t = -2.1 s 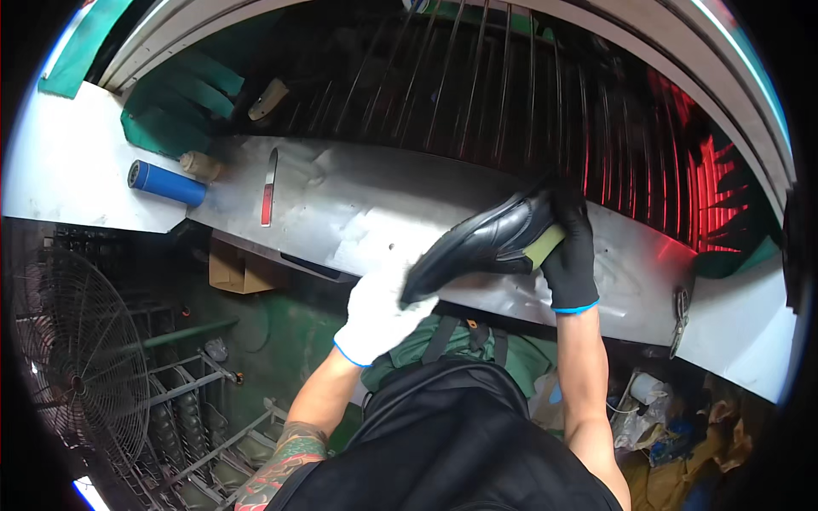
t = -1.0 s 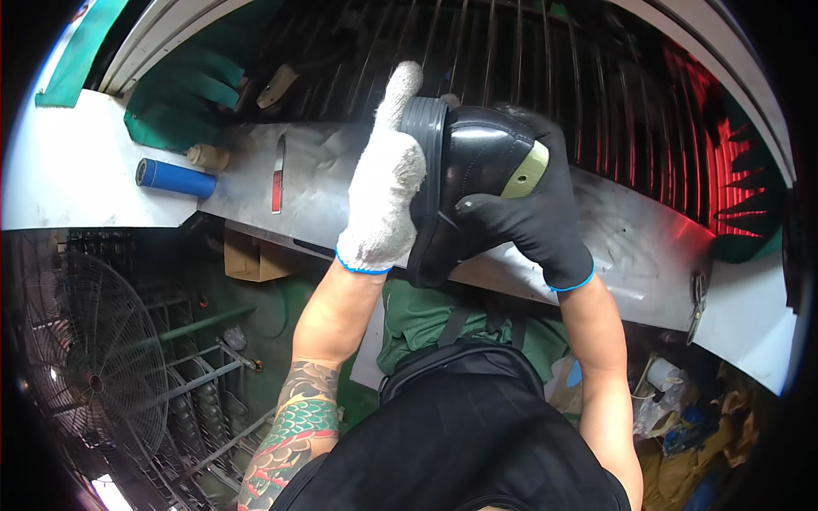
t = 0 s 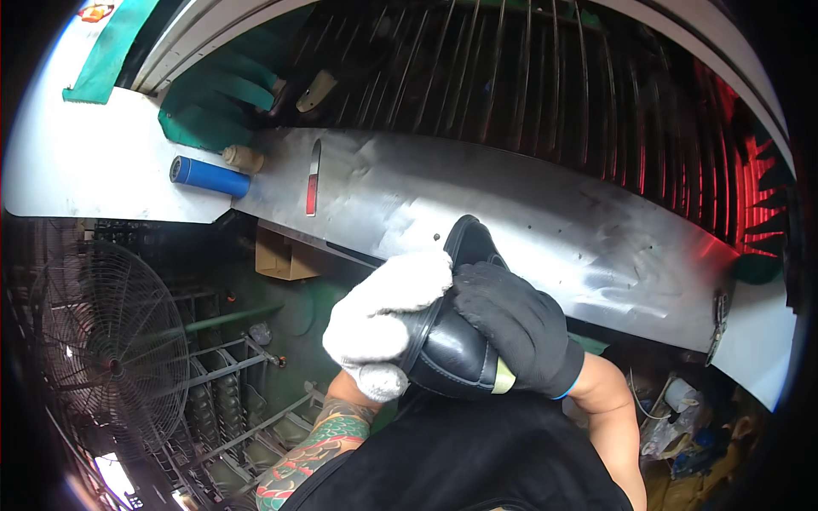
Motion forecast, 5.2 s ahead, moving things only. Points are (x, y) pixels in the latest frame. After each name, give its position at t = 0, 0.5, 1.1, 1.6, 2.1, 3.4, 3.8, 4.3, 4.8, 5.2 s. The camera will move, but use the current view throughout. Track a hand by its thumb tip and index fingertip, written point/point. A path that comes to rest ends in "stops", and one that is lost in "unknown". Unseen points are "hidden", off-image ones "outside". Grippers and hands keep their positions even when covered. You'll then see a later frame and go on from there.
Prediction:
black leather shoe on green last: (458, 319) (478, 238) (488, 258) (484, 253) (459, 249) (488, 237) (464, 223) (474, 264) (481, 254) (483, 258)
left hand: (389, 383)/(410, 332) (430, 303)/(403, 230) (455, 266)/(458, 252) (460, 205)/(450, 226) (404, 193)/(443, 149) (458, 218)/(430, 149) (495, 321)/(441, 227) (453, 308)/(462, 256) (464, 291)/(464, 239) (454, 264)/(451, 232)
right hand: (470, 337)/(455, 294) (477, 290)/(517, 196) (493, 319)/(477, 284) (499, 307)/(484, 277) (514, 339)/(518, 250) (541, 327)/(539, 226) (488, 318)/(515, 239) (509, 234)/(504, 256) (515, 246)/(500, 252) (515, 243)/(504, 251)

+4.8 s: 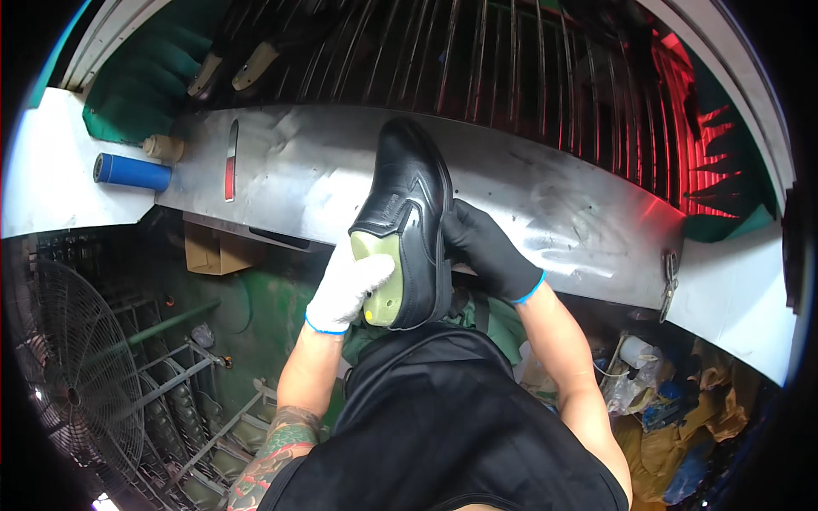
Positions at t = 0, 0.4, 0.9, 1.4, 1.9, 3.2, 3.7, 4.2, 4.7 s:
black leather shoe on green last: (405, 224) (403, 223) (386, 208) (447, 228) (479, 161) (492, 8) stops
black leather shoe on green last: (274, 50) (274, 50) (274, 50) (274, 50) (274, 50) (274, 50) (302, 51) (289, 107) (287, 224)
black rubber sole: hidden hidden hidden hidden hidden hidden (459, 152) (471, 157) (425, 155)
left hand: (391, 264)/(387, 210) (378, 236)/(373, 204) (406, 301)/(331, 213) (402, 271)/(397, 233) (367, 200)/(365, 198) (312, 134)/(287, 100) (289, 98)/(276, 57) (293, 155)/(317, 121) (347, 295)/(328, 223)
right hand: (443, 213)/(428, 222) (443, 209)/(432, 220) (417, 231)/(402, 222) (469, 270)/(435, 254) (502, 195)/(488, 159) (473, 50)/(466, 22) (487, 138)/(495, 126) (499, 134)/(505, 112) (472, 126)/(469, 89)

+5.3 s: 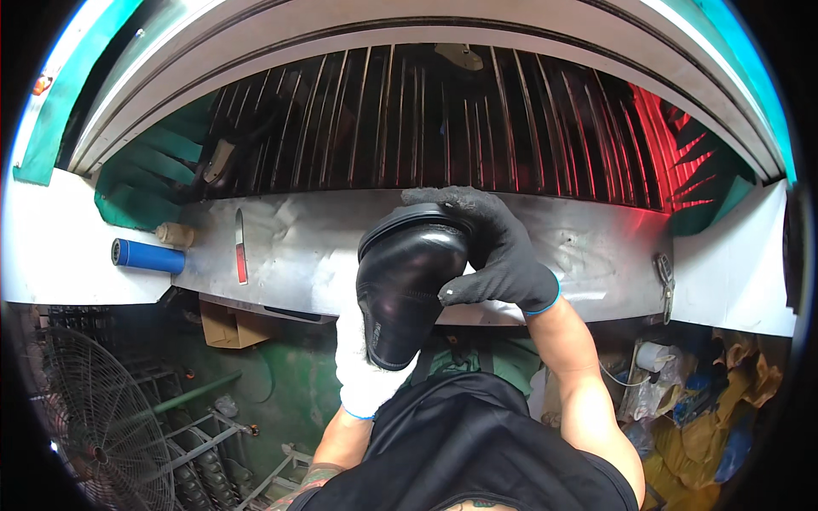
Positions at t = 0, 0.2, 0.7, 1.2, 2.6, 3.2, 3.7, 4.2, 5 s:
black leather shoe on green last: (406, 287) (404, 289) (403, 290) (395, 290) (363, 278) (412, 303) (411, 317) (412, 321) (352, 297)
black rubber sole: (412, 215) (414, 213) (411, 219) (406, 220) (396, 259) (393, 290) (396, 287) (396, 297) (299, 276)
left hand: (410, 342)/(362, 300) (407, 339)/(361, 299) (409, 341)/(358, 298) (408, 349)/(349, 299) (393, 358)/(345, 304) (384, 320)/(367, 284) (410, 306)/(382, 258) (409, 322)/(378, 269) (353, 309)/(247, 227)
right hand: (443, 307)/(436, 200) (437, 304)/(429, 195) (432, 305)/(419, 197) (430, 312)/(404, 195) (380, 304)/(395, 220) (409, 337)/(408, 257) (411, 355)/(412, 265) (418, 330)/(409, 263) (405, 311)/(396, 273)

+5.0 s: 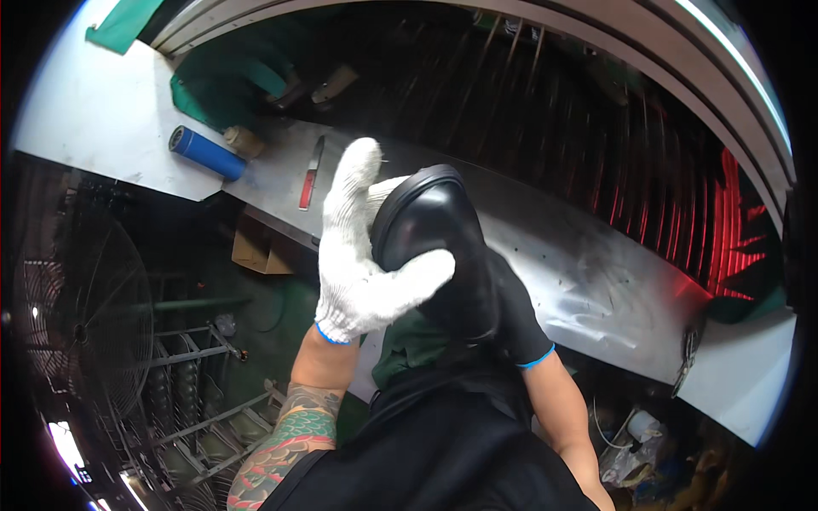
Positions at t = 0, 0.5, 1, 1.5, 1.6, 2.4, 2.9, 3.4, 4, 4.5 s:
black leather shoe on green last: (441, 255) (515, 246) (497, 209) (500, 216) (504, 216) (489, 283) (433, 348) (432, 346) (471, 248) (479, 270)
black rubber sole: (386, 217) (494, 226) (452, 222) (456, 223) (461, 222) (434, 265) (405, 328) (403, 329) (439, 234) (450, 259)
left hand: (449, 267)/(366, 144) (449, 298)/(439, 241) (467, 178)/(457, 114) (477, 168)/(471, 104) (454, 145)/(453, 102) (441, 346)/(451, 173) (337, 403)/(331, 361) (342, 408)/(361, 355) (421, 291)/(417, 221) (442, 287)/(442, 278)
right hand: (468, 290)/(471, 250) (561, 206)/(562, 181) (474, 226)/(534, 139) (482, 223)/(517, 153) (487, 221)/(525, 157) (466, 333)/(491, 246) (436, 372)/(429, 343) (439, 370)/(431, 334) (471, 286)/(482, 222) (472, 327)/(465, 290)

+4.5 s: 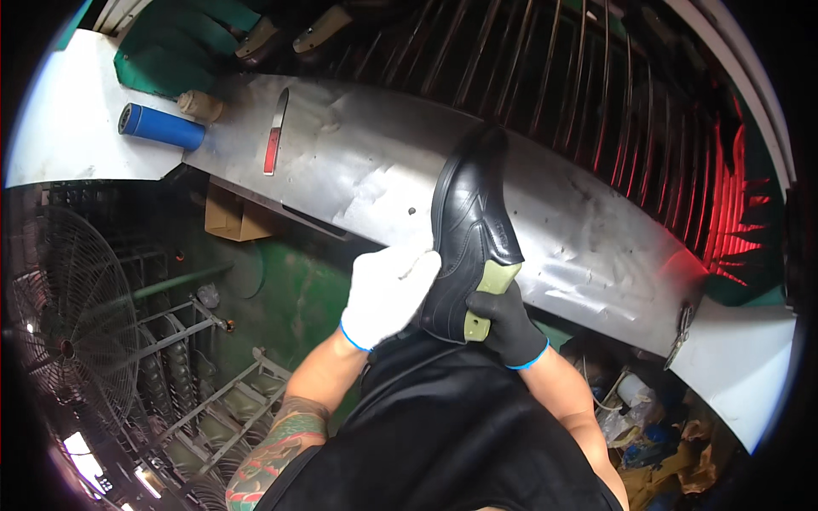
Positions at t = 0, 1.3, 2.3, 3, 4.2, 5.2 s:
black leather shoe on green last: (473, 236) (395, 220) (464, 218) (444, 246) (473, 260) (481, 251)
black rubber sole: (438, 224) (427, 234) (421, 208) (400, 178) hidden hidden
left hand: (431, 258)/(430, 246) (378, 297)/(364, 236) (448, 327)/(441, 285) (386, 249)/(452, 174) (363, 207)/(428, 179) (403, 162)/(444, 152)
right hand: (467, 302)/(455, 257) (446, 171)/(445, 213) (462, 296)/(459, 235) (490, 331)/(490, 241) (514, 339)/(504, 233) (516, 332)/(506, 225)

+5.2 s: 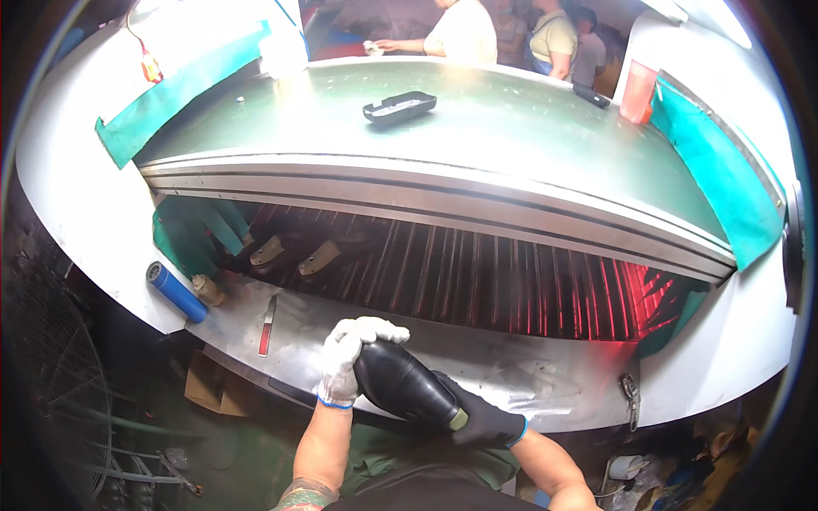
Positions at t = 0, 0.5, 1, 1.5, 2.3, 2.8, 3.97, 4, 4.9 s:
black leather shoe on green last: (406, 386) (418, 406) (419, 405) (446, 366) hidden hidden hidden hidden hidden
black rubber sole: hidden (387, 405) (389, 408) (419, 371) hidden hidden hidden hidden hidden
black leather shoe on green last: (339, 250) (339, 250) (339, 250) (339, 250) (339, 250) (339, 250) (378, 326) (381, 325) (299, 372)
black rubber sole: hidden hidden hidden hidden hidden hidden (456, 350) (457, 351) (421, 339)
left hand: (355, 339)/(375, 334) (376, 348)/(376, 333) (380, 375)/(381, 379) (361, 366)/(358, 368) (368, 379)/(364, 375) (346, 336)/(328, 313) (377, 374)/(351, 336) (383, 376)/(359, 336) (300, 388)/(343, 374)
right hand: (450, 437)/(427, 375) (444, 441)/(423, 419) (441, 439)/(418, 422) (469, 389)/(460, 360) (468, 244)/(471, 238) (476, 286)/(477, 277) (473, 311)/(475, 301) (474, 313)/(476, 302) (456, 321)/(449, 293)

